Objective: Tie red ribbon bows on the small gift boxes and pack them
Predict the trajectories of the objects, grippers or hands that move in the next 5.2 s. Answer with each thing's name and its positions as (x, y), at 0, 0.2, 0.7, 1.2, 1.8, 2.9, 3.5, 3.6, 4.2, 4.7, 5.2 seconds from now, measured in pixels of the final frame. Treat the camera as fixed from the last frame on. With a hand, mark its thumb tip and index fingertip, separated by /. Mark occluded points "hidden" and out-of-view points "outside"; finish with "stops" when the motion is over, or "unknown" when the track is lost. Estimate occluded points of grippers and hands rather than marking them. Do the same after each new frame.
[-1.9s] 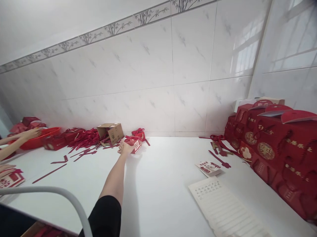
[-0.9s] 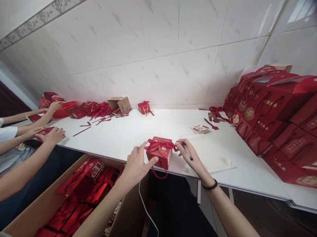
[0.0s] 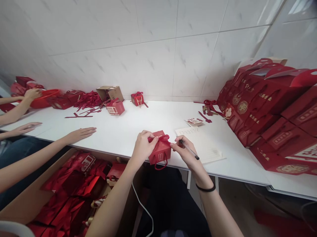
small red gift box with ribbon bow: (159, 149) (160, 149) (161, 147) (166, 150) (166, 145) (166, 148) (166, 151) stops
clear pen with black cap: (189, 149) (189, 151) (190, 152) (193, 160) (158, 166) (163, 178) (192, 161) (190, 164) (193, 174) (204, 151) (188, 144)
left hand: (156, 137)/(156, 140) (157, 138)/(157, 140) (157, 139)/(157, 141) (161, 141)/(162, 142) (162, 140)/(162, 144) (163, 142)/(164, 145) (164, 143)/(164, 145) (164, 143)/(164, 145) (164, 142)/(164, 145) (162, 141)/(163, 139) (154, 140)/(155, 141)
right hand: (170, 142)/(175, 142) (171, 143)/(176, 142) (171, 146)/(178, 147) (180, 147)/(185, 147) (157, 157)/(153, 158) (158, 161)/(158, 171) (180, 148)/(185, 151) (179, 150)/(184, 152) (189, 162)/(184, 166) (189, 139)/(192, 142) (171, 136)/(177, 136)

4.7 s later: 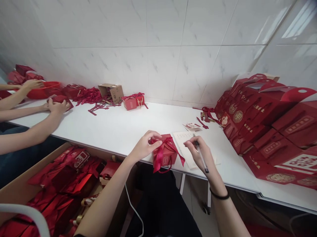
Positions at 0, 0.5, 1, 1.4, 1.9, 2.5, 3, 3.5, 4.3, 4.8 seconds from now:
clear pen with black cap: (201, 154) (186, 147) (187, 148) (187, 149) (187, 151) (187, 151) (191, 151) stops
left hand: (161, 142)/(162, 139) (153, 139)/(153, 141) (153, 143)/(155, 142) (154, 139)/(153, 139) (153, 142)/(154, 139) (153, 139)/(154, 140) (152, 140)/(154, 142) (153, 143)/(155, 144) (156, 143)/(153, 147) (158, 144)/(158, 142)
right hand: (187, 141)/(190, 144) (170, 137)/(175, 138) (172, 138)/(176, 139) (173, 138)/(176, 139) (173, 139)/(176, 140) (173, 138)/(177, 140) (175, 138)/(178, 142) (174, 139)/(178, 143) stops

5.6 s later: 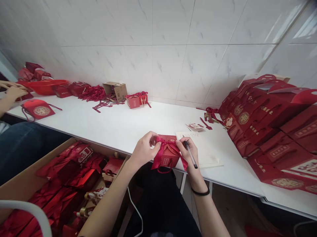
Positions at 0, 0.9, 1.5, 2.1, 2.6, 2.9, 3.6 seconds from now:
clear pen with black cap: (191, 155) (190, 154) (190, 153) (192, 156) (194, 155) (195, 157) (161, 182)
left hand: (158, 142)/(159, 140) (158, 140)/(159, 140) (157, 139)/(156, 141) (157, 138)/(151, 149) (154, 135)/(153, 142) (170, 144)/(170, 145) (169, 145)/(169, 146)
right hand: (177, 140)/(180, 143) (176, 139)/(180, 142) (177, 138)/(180, 141) (178, 140)/(181, 143) (178, 140)/(183, 143) (179, 140)/(183, 143) (152, 172)/(154, 171)

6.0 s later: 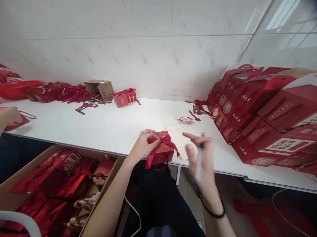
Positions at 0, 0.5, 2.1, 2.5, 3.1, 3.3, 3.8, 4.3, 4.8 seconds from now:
small red gift box with ribbon bow: (161, 148) (162, 147) (54, 194) (7, 223) hidden hidden hidden hidden hidden
clear pen with black cap: (200, 163) (189, 153) hidden hidden (209, 140) (198, 119) (194, 123) (192, 126) (192, 126)
left hand: (160, 139)/(160, 141) (159, 139)/(159, 142) (38, 200)/(36, 181) (20, 227)/outside unknown
right hand: (190, 151)/(192, 142) (177, 143)/(184, 145) unknown

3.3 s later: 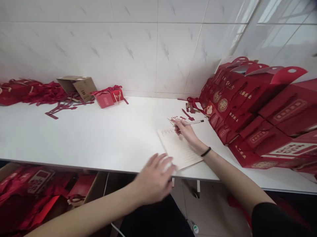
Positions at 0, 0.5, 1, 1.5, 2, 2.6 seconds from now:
clear pen with black cap: (192, 122) (188, 127) stops
left hand: (170, 179)/(173, 165) (192, 172)/(196, 162) (195, 175)/(197, 165) stops
right hand: (181, 119)/(177, 128) (170, 125)/(174, 129) (170, 131)/(176, 134) stops

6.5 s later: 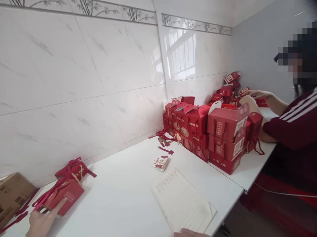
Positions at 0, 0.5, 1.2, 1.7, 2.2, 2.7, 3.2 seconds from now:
clear pen with black cap: hidden outside (194, 178) stops
small red gift box with ribbon bow: hidden (138, 226) (162, 236) outside (164, 233) (164, 231) (159, 230)

